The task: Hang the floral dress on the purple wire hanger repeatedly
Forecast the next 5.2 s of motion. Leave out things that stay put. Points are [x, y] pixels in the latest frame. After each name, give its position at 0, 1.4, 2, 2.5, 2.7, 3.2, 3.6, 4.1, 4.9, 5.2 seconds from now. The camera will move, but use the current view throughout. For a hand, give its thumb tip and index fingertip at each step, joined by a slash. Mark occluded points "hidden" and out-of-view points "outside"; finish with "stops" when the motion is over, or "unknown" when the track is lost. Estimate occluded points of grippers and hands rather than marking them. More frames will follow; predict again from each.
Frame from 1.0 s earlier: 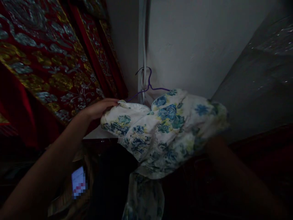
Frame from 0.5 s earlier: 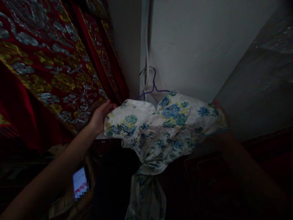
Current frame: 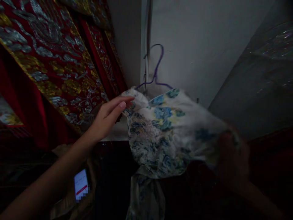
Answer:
white dress with blue flowers: hidden [151, 153] [144, 163] [145, 160] [144, 160] [146, 162] [145, 163] [145, 160] [149, 152] [147, 153]
left hand: [127, 102]/[134, 100] [143, 144]/[146, 139] [143, 163]/[136, 156] [144, 163]/[137, 155] [143, 163]/[138, 158] [145, 163]/[140, 158] [144, 165]/[141, 159] [143, 165]/[140, 164] [145, 116]/[145, 108] [144, 110]/[143, 111]

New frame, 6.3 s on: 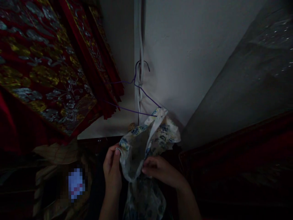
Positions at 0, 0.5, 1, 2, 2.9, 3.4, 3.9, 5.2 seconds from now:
white dress with blue flowers: [144, 162] [151, 176] [139, 181] [142, 153] [148, 144] [153, 144] [150, 145] [140, 148]
purple wire hanger: [135, 95] [135, 95] [135, 95] [135, 95] [141, 91] [144, 85] [141, 91] [151, 100]
left hand: [118, 149]/[121, 149] [158, 175]/[163, 177] [126, 161]/[138, 157] [112, 145]/[114, 146] [106, 104]/[113, 99] [113, 91]/[115, 87] [117, 99]/[115, 97] [120, 118]/[127, 130]
right hand: [143, 168]/[143, 168] [158, 146]/[147, 151] [133, 192]/[125, 175] [161, 112]/[162, 115] [174, 103]/[180, 88] unknown

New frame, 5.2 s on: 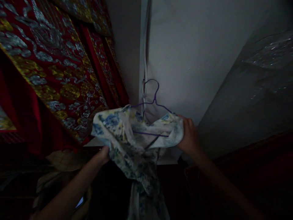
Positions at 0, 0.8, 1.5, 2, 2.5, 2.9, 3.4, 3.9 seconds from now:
white dress with blue flowers: [142, 159] [138, 162] [141, 165] [145, 163] [145, 166] [145, 155] [150, 159] [150, 159]
purple wire hanger: [153, 112] [149, 108] stops
left hand: [125, 128]/[130, 140] [127, 172]/[124, 162] [121, 168]/[113, 160] [143, 171]/[145, 171] [144, 174]/[146, 174] [153, 173]/[154, 178] [146, 132]/[147, 120] [152, 121]/[154, 121]
right hand: [171, 130]/[175, 117] [150, 167]/[147, 163] [146, 166]/[150, 179] [144, 164]/[145, 178] [148, 163]/[144, 175] [156, 115]/[153, 123] [155, 122]/[152, 131] [155, 121]/[152, 129]

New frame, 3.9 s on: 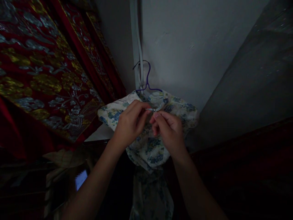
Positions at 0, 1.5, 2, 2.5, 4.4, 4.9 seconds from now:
white dress with blue flowers: [150, 156] [158, 189] [153, 188] [146, 159] [157, 151] [161, 149]
purple wire hanger: [147, 93] [147, 93] [147, 93] [147, 93] [143, 94] [152, 87]
left hand: [151, 113]/[152, 113] [148, 181]/[157, 172] [146, 174]/[149, 180] unknown

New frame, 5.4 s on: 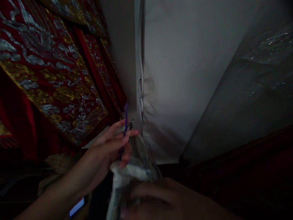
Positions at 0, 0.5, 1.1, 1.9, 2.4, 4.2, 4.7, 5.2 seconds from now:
white dress with blue flowers: [135, 180] [132, 179] [147, 158] [143, 162] [143, 163] [140, 155] [140, 169] [145, 189]
purple wire hanger: [125, 137] [116, 142] [142, 106] [139, 107] stops
left hand: [128, 134]/[131, 121] [110, 129]/[109, 121] [143, 154]/[146, 145] [138, 171]/[136, 164] [142, 172]/[142, 169] [88, 108]/[94, 109] [113, 152]/[115, 152] [147, 175]/[151, 177]

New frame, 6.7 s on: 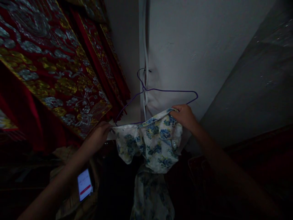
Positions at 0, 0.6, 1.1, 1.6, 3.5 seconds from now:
white dress with blue flowers: [153, 159] [153, 157] [154, 152] [153, 151] [146, 151]
purple wire hanger: [148, 101] [146, 99] stops
left hand: [110, 129]/[114, 131] [119, 105]/[125, 101] [114, 95]/[113, 92] [121, 102]/[121, 107] unknown
right hand: [170, 111]/[172, 116] [180, 111]/[180, 95] unknown

